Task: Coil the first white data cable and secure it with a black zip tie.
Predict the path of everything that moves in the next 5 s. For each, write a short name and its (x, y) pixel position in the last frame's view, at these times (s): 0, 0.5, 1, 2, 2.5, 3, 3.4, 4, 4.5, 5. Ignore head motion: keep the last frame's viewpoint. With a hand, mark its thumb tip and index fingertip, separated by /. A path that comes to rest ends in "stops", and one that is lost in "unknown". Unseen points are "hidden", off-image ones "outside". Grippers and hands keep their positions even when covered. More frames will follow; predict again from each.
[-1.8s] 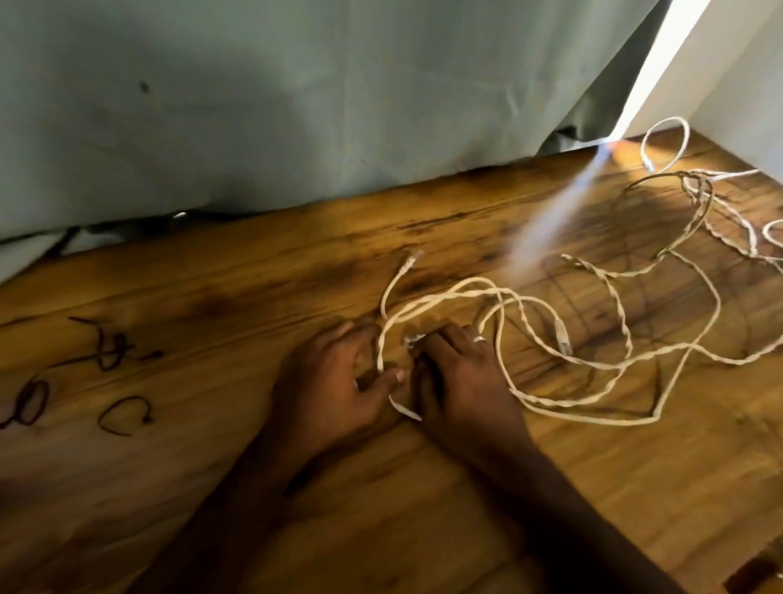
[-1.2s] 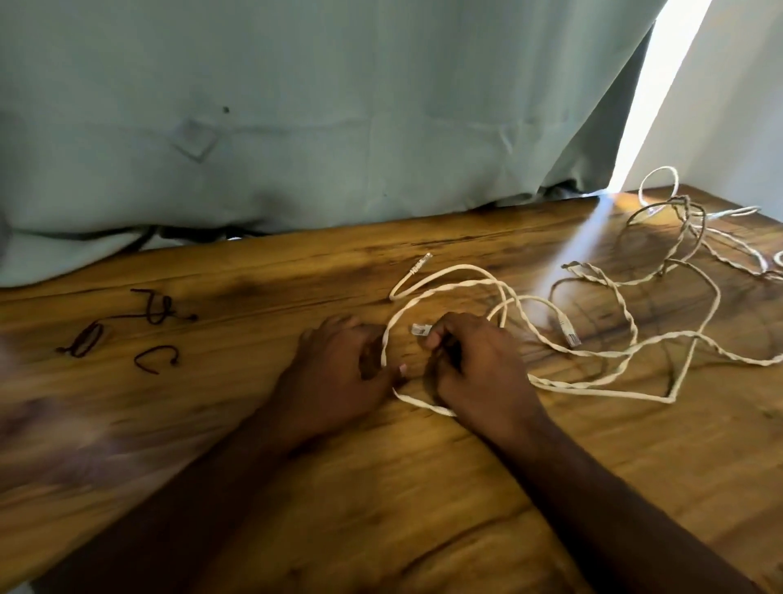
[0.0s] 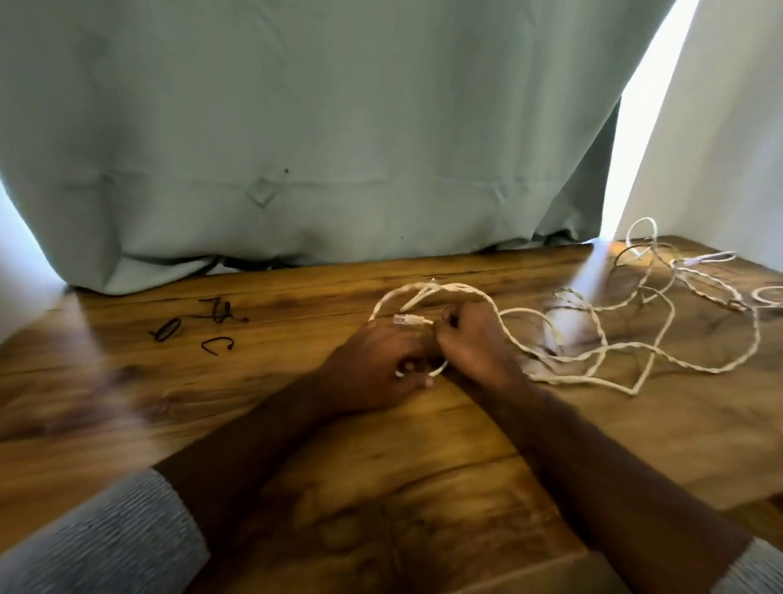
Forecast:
white twisted data cable: (526, 348) (513, 293) (569, 276) (524, 317) (516, 318) (610, 273) (583, 339) (512, 406) (373, 278) (331, 286)
left hand: (435, 382)/(428, 366) (358, 323)/(375, 308) (355, 278)/(349, 228) (320, 276)/(333, 290) (463, 292)/(464, 286) (543, 246)/(535, 264) (530, 286)/(527, 293) (481, 297)/(480, 256) (368, 247)/(389, 282) (321, 238)/(333, 230)
right hand: (441, 322)/(439, 336) (404, 329)/(414, 334) (393, 311)/(381, 262) (425, 304)/(415, 278) (645, 378)/(624, 360) (705, 340)/(687, 317) (666, 337)/(645, 275) (583, 256)/(556, 245) (390, 256)/(386, 262) (339, 323)/(343, 312)

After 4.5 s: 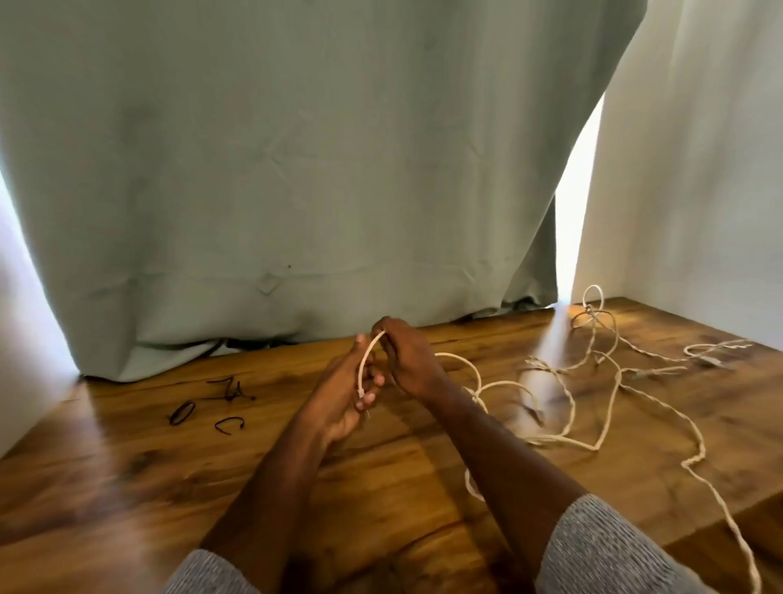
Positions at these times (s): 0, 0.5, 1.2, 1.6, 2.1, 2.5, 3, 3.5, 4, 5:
white twisted data cable: (367, 358) (331, 365) (353, 377) (346, 389) (351, 385) (337, 361) (319, 375) (345, 377) (357, 382) (325, 373)
left hand: (363, 334)/(381, 361) (323, 328)/(332, 319) (343, 351)/(350, 385) (351, 349)/(345, 388) (341, 351)/(335, 379) (317, 343)/(345, 330) (317, 343)/(319, 332) (347, 348)/(363, 390) (345, 354)/(349, 373) (325, 341)/(337, 343)
right hand: (380, 338)/(377, 343) (337, 398)/(340, 388) (339, 383)/(348, 374) (343, 365)/(346, 375) (352, 353)/(344, 364) (351, 376)/(363, 378) (343, 399)/(348, 390) (351, 372)/(351, 363) (355, 349)/(343, 363) (337, 415)/(348, 409)

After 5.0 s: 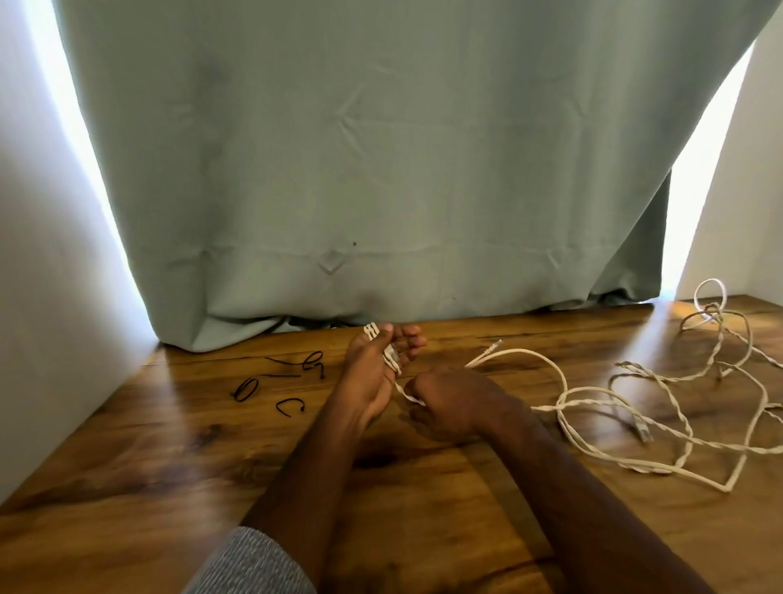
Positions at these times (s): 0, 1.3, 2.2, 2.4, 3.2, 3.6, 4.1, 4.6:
white twisted data cable: (391, 361) (417, 366) (392, 358) (412, 354) (430, 389) (429, 371) (412, 342) (401, 337)
left hand: (392, 326)/(406, 329) (394, 327)/(403, 357) (393, 326)/(403, 327) (423, 342)/(434, 341) (440, 365)/(444, 386) (415, 334)/(428, 359) (382, 312)/(394, 333) (367, 304)/(385, 329)
right hand: (403, 408)/(414, 403) (428, 338)/(409, 338) (423, 401)/(426, 395) (422, 384)/(419, 389) (435, 352)/(425, 349) (431, 330)/(417, 350) (424, 324)/(415, 348) (415, 338)/(415, 351)

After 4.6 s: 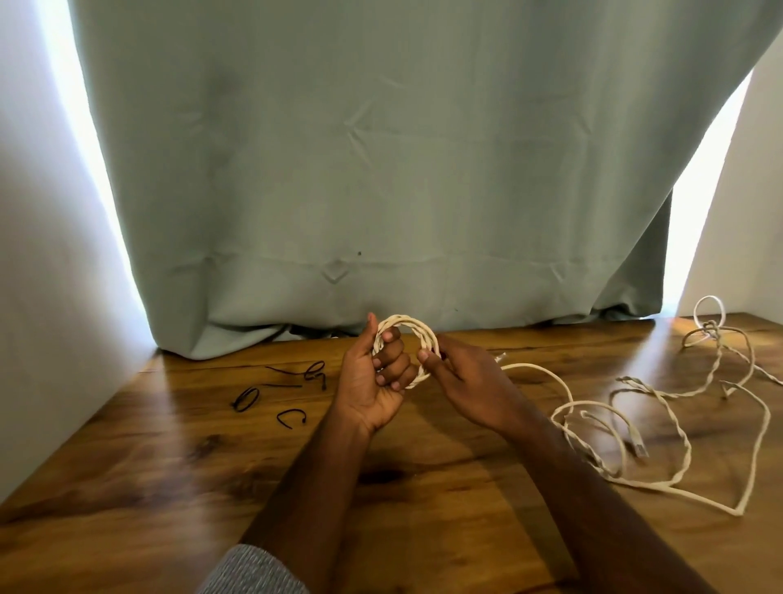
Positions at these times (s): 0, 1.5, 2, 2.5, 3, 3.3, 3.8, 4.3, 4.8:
white twisted data cable: (407, 349) (444, 389) (418, 372) (417, 370) (395, 355) (390, 354) (416, 366) (434, 401) (412, 386)
left hand: (373, 315)/(392, 341) (433, 337)/(438, 376) (403, 332)/(412, 360) (396, 325)/(402, 357) (361, 313)/(377, 338) (380, 324)/(377, 340) (433, 351)/(439, 368) (429, 347)/(429, 384) (397, 343)/(396, 375)
right hand: (421, 351)/(421, 364) (446, 350)/(434, 353) (428, 337)/(418, 354) (434, 334)/(422, 352) (426, 403)/(417, 385) (416, 405)/(414, 396) (413, 396)/(407, 398) (433, 360)/(425, 353) (424, 344)/(401, 367)

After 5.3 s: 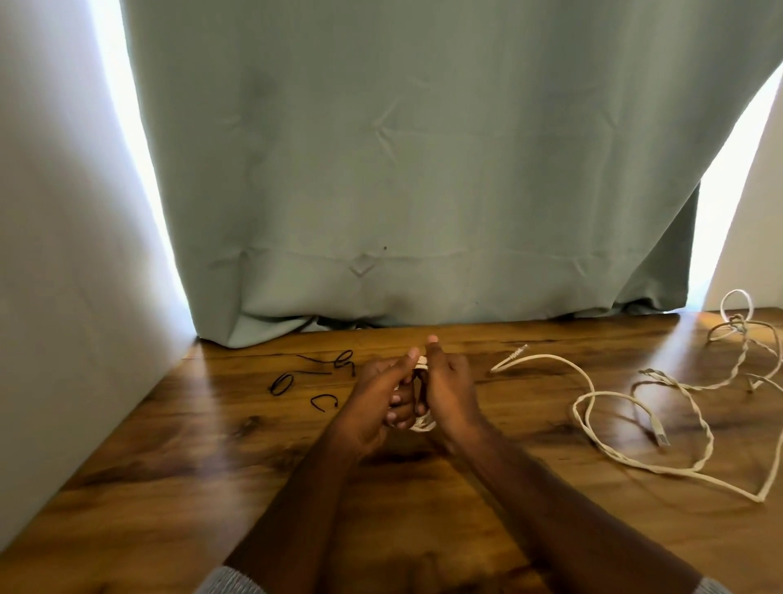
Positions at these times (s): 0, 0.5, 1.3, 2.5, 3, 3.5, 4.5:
white twisted data cable: (420, 394) (299, 375) (338, 364) (410, 384) (388, 368) (399, 373) (391, 365)
black zip tie: (341, 360) (341, 360) (379, 337) (411, 334) (417, 349) (412, 348) (422, 367)
left hand: (412, 347)/(410, 382) (270, 344)/(274, 369) (312, 338)/(321, 350) (408, 338)/(415, 337) (366, 326)/(384, 334) (390, 326)/(405, 337) (358, 324)/(379, 332)
right hand: (431, 334)/(414, 378) (369, 363)/(361, 369) (388, 343)/(388, 351) (418, 349)/(420, 363) (457, 353)/(457, 370) (430, 382)/(437, 322) (419, 364)/(437, 380)

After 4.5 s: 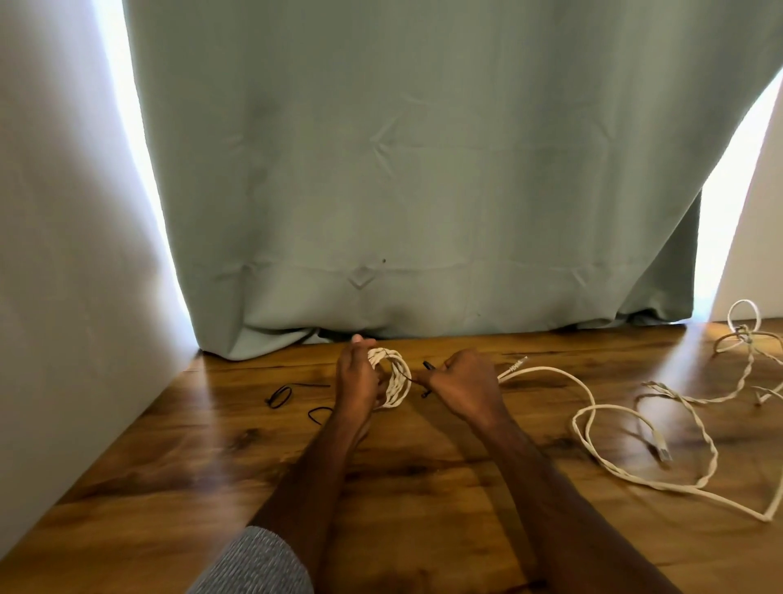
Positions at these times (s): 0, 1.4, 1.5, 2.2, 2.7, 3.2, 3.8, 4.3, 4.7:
white twisted data cable: (390, 377) (403, 385) (401, 386) (417, 393) (422, 400) (446, 402) (445, 397) (445, 395) (453, 401)
black zip tie: (421, 380) (416, 361) (426, 363) (428, 366) (421, 367) (450, 336) (466, 354) (467, 367) (476, 373)
left hand: (357, 336)/(379, 344) (385, 352)/(400, 361) (384, 353)/(399, 361) (406, 358)/(418, 372) (415, 358)/(424, 376) (449, 362)/(458, 373) (451, 363)/(454, 373) (453, 364)/(457, 376) (461, 370)/(468, 381)
right hand: (417, 376)/(435, 392) (419, 343)/(420, 341) (435, 334)/(434, 330) (426, 338)/(425, 328) (418, 365)/(418, 357) (442, 345)/(445, 338) (467, 352)/(483, 342) (470, 360)/(481, 350) (483, 365)/(490, 356)

